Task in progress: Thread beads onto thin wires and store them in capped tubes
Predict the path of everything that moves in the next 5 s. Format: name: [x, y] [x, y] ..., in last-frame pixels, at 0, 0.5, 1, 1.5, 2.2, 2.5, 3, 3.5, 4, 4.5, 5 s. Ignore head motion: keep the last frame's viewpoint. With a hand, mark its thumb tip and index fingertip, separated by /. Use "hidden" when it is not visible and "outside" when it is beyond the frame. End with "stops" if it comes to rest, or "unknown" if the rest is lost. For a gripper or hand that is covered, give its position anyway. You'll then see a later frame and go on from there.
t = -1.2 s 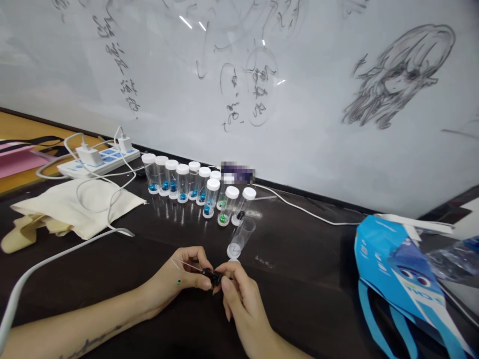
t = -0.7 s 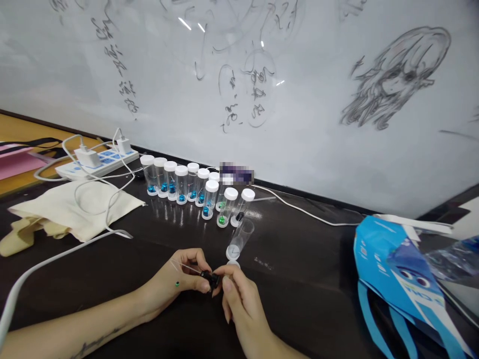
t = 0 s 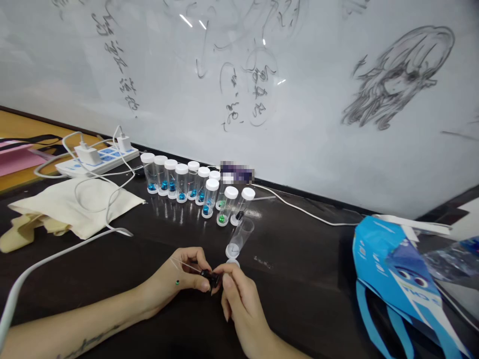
thin wire with black beads: [208, 276] [207, 274] [208, 270] [208, 270] [207, 271] [207, 271] [207, 270] [205, 268] [208, 277] [210, 277] [209, 288]
left hand: [214, 290]/[206, 273] [213, 285]/[204, 272] [212, 282]/[205, 269] [212, 282]/[205, 269] [212, 283]/[205, 270] [212, 285]/[204, 269] [212, 283]/[205, 269] [211, 282]/[204, 267] [213, 292]/[210, 276] [213, 278]/[220, 277] [211, 277]/[220, 290]
right hand: [224, 273]/[212, 280] [226, 272]/[215, 283] [230, 270]/[215, 274] [230, 271]/[216, 269] [230, 270]/[215, 271] [230, 270]/[215, 278] [233, 271]/[215, 278] [230, 275]/[213, 298] [214, 285]/[214, 302] [218, 287]/[213, 314] [226, 293]/[216, 289]

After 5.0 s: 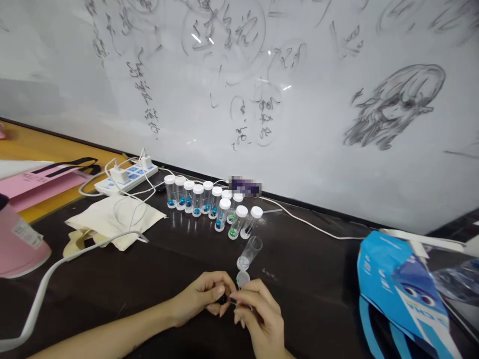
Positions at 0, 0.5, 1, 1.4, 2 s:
thin wire with black beads: [227, 298] [266, 253] [258, 241] stops
left hand: [228, 289]/[235, 299] [234, 266]/[234, 261] [250, 265]/[251, 251] stops
right hand: [240, 303]/[232, 299] [288, 244]/[276, 249] [272, 231]/[262, 238] [270, 232]/[260, 239] [271, 233]/[261, 242]

